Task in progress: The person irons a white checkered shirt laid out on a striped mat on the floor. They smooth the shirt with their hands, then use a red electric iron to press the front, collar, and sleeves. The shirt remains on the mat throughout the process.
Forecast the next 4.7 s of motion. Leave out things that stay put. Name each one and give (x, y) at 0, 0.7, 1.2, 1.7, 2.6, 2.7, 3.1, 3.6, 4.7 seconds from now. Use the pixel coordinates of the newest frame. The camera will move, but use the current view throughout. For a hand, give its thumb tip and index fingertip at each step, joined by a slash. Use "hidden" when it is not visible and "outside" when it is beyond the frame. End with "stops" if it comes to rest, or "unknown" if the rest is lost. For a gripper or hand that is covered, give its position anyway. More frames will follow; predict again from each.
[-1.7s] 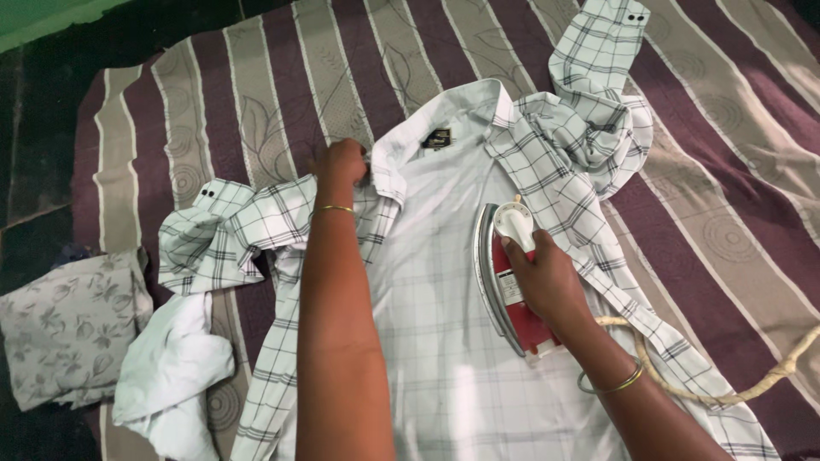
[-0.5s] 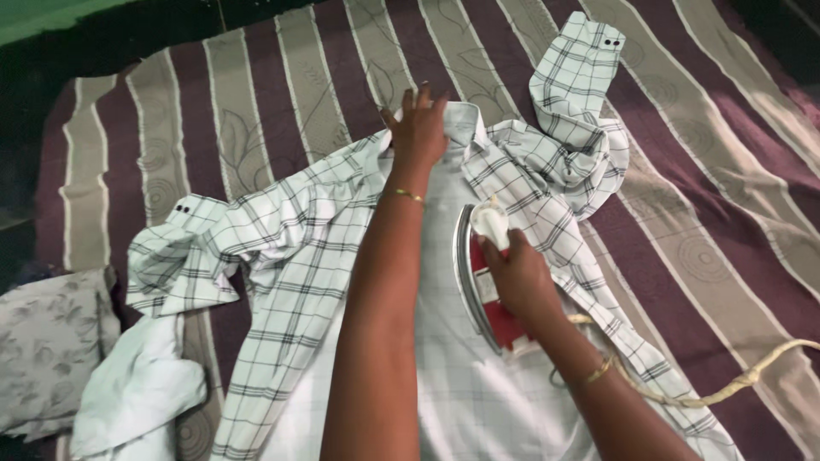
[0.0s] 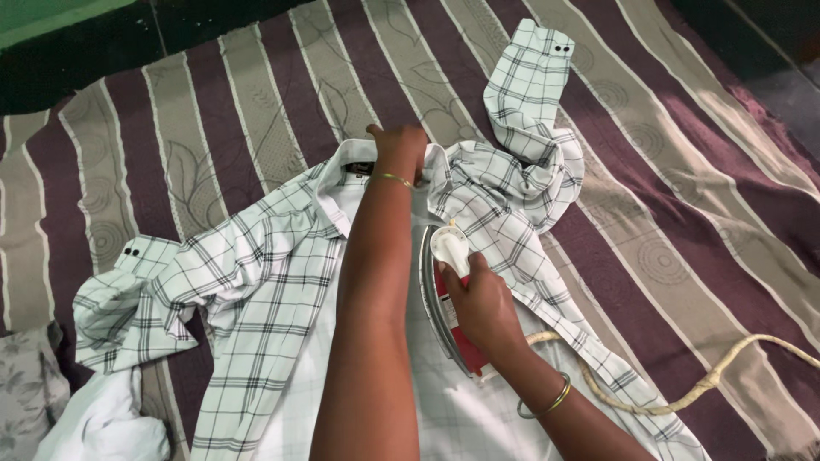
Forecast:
red electric iron: (455, 301) (436, 257) (438, 293) (435, 360) (400, 262) (405, 273) (414, 359) (401, 296) (384, 326)
white checkered shirt: (404, 346) (401, 362) stops
left hand: (412, 173)/(413, 151) (362, 189)/(364, 161) (348, 407)/(319, 380) (342, 434)/(317, 410) (337, 425)/(309, 404) (338, 425)/(310, 404) (339, 432)/(313, 410) (348, 423)/(322, 401) (346, 425)/(322, 403)
right hand: (444, 266)/(467, 276) (424, 212)/(444, 219) (415, 250)/(435, 249) (410, 317)/(432, 306) (369, 218)/(393, 216) (377, 232)/(399, 227) (385, 323)/(410, 309) (370, 266)/(394, 258) (350, 303)/(370, 280)

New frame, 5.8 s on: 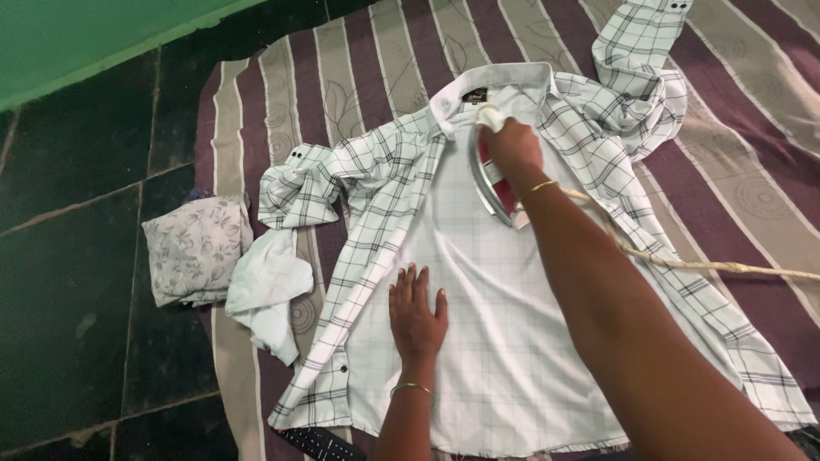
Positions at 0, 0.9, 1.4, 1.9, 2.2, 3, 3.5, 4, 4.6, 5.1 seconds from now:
red electric iron: (497, 170) (571, 210) (577, 268) (556, 205) (541, 170) (515, 267) (490, 200) (482, 162) (475, 177) (445, 153)
white checkered shirt: (500, 247) (500, 247) (500, 247) (500, 247) (500, 247) (500, 247) (494, 231) (488, 231) (505, 230) (497, 234)
left hand: (441, 290)/(424, 268) (442, 288)/(425, 267) (441, 289)/(424, 267) (440, 286)/(423, 265) (443, 283)/(426, 262) (446, 289)/(428, 268) (400, 239)/(385, 226) (359, 188)/(330, 199) (369, 137)/(354, 144) (347, 146)/(333, 160)
right hand: (481, 129)/(500, 136) (571, 158)/(592, 174) (576, 220)/(594, 234) (552, 157)/(571, 168) (534, 125)/(548, 135) (488, 245)/(499, 226) (468, 168)/(489, 170) (455, 125)/(477, 129) (448, 146)/(467, 152) (416, 125)/(436, 132)

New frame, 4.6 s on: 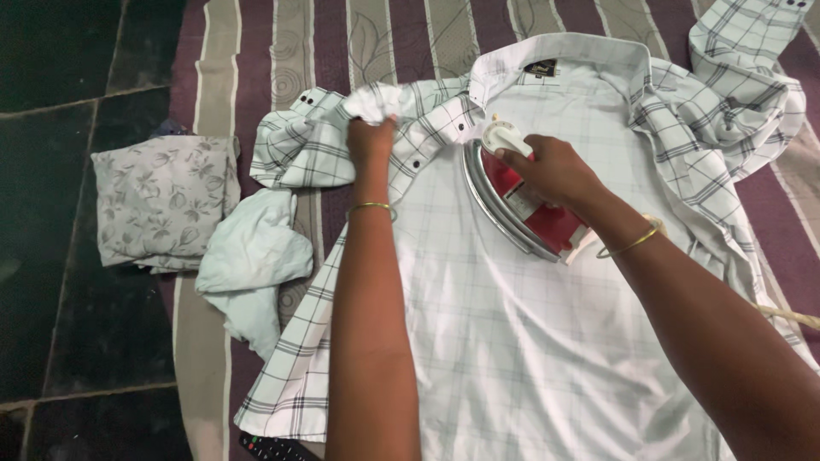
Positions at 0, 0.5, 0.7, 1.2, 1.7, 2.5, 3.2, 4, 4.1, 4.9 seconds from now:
red electric iron: (524, 196) (490, 157) (490, 156) (459, 266) (441, 256) (393, 373) (410, 426) (474, 199) (488, 191) (625, 242)
white checkered shirt: (532, 256) (522, 259) (520, 250) (518, 267) (513, 263) (517, 261) (519, 282) stops
left hand: (394, 115)/(373, 120) (366, 122)/(345, 134) (364, 197)/(336, 196) (308, 354)/(294, 340) (291, 361)/(276, 351) (237, 386)/(220, 368) (275, 348)/(230, 338) (433, 311)/(393, 285) (434, 310)/(392, 285) (436, 317)/(398, 292)
right hand: (501, 153)/(518, 163) (465, 117)/(484, 129) (460, 115)/(479, 125) (423, 237)/(441, 218) (406, 221)/(428, 220) (345, 358)/(370, 332) (365, 423)/(384, 390) (452, 160)/(474, 159) (469, 148)/(492, 150) (631, 185)/(638, 201)

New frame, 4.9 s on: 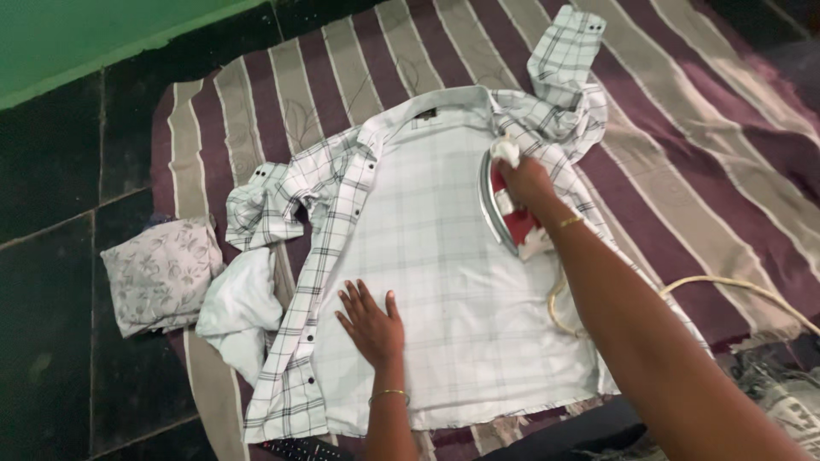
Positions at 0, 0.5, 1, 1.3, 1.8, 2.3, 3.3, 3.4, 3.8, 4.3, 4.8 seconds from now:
red electric iron: (512, 201) (521, 209) (523, 246) (514, 281) (515, 350) (477, 399) (454, 409) (476, 404) (465, 378) (409, 273) (390, 283)
left hand: (389, 293)/(358, 282) (617, 401)/(579, 347) (618, 396)/(616, 394) (617, 416)/(617, 412) (389, 393)/(371, 373) (330, 355)/(308, 344) (320, 363)/(303, 354) (326, 362)/(308, 352) (348, 362)/(320, 348) (383, 378)/(362, 363) (328, 369)/(306, 350)
right hand: (499, 160)/(514, 170) (500, 167)/(514, 182) (501, 210)/(515, 224) (492, 252)/(505, 261) (490, 347)/(492, 325) (452, 406)/(447, 375) (420, 416)/(424, 386) (446, 408)/(447, 380) (444, 380)/(446, 346) (379, 244)/(400, 247) (362, 244)/(378, 258)

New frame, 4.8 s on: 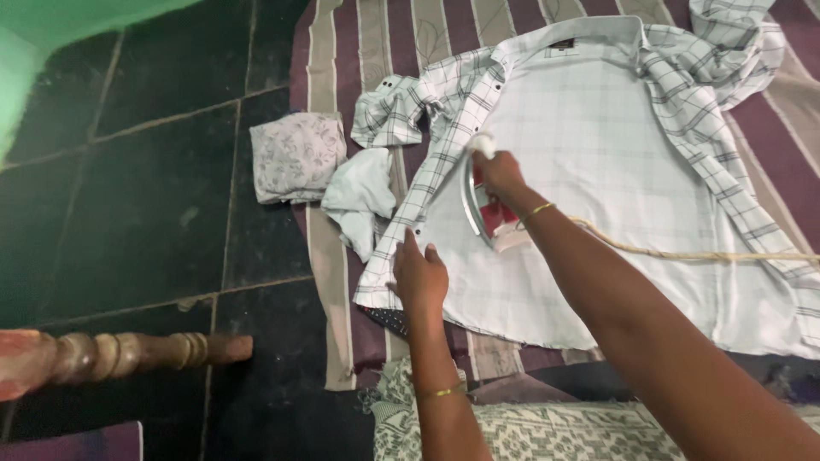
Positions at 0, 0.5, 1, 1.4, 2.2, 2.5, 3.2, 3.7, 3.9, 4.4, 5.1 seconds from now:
red electric iron: (491, 195) (472, 206) (466, 201) (450, 266) (485, 287) (466, 240) (500, 238) (488, 183) (484, 178) (534, 223) (557, 109)
left hand: (431, 250)/(411, 232) (411, 232)/(392, 223) (384, 234)/(365, 219) (383, 240)/(365, 228) (401, 238)/(384, 225) (416, 232)/(391, 216) (449, 241)/(423, 223) (451, 230)/(423, 216) (450, 230)/(422, 217) (464, 226)/(439, 209) (470, 223)/(448, 205)
right hand: (475, 150)/(484, 170) (450, 166)/(462, 184) (442, 161)/(460, 185) (416, 241)/(435, 250) (446, 275)/(461, 264) (439, 214)/(458, 213) (478, 210)/(498, 214) (468, 150)/(486, 158) (465, 147)/(482, 155) (514, 190)/(536, 200) (545, 68)/(561, 80)

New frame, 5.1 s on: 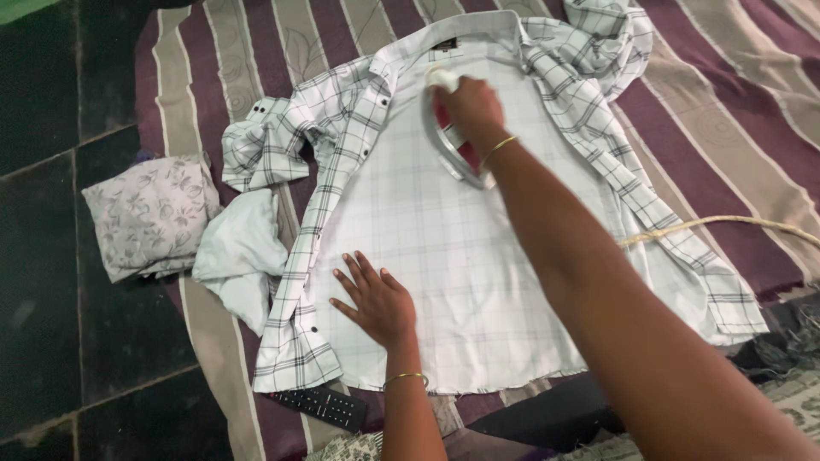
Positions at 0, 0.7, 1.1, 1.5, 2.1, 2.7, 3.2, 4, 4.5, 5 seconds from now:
red electric iron: (455, 131) (545, 143) (546, 223) (554, 316) (522, 203) (473, 231) (498, 343) (596, 279) (679, 235) outside
left hand: (382, 271)/(355, 253) (380, 270)/(354, 254) (382, 274)/(354, 255) (390, 290)/(364, 267) (387, 291)/(363, 269) (381, 291)/(357, 274) (370, 300)/(354, 285) (375, 295)/(360, 281) (422, 277)/(394, 260) (599, 255)/(573, 222)
right hand: (434, 89)/(455, 98) (532, 94)/(552, 107) (531, 180)/(542, 193) (527, 305)/(531, 279) (504, 171)/(520, 172) (444, 206)/(462, 188) (465, 336)/(470, 313) (579, 245)/(592, 246) (706, 187)/(687, 210) outside

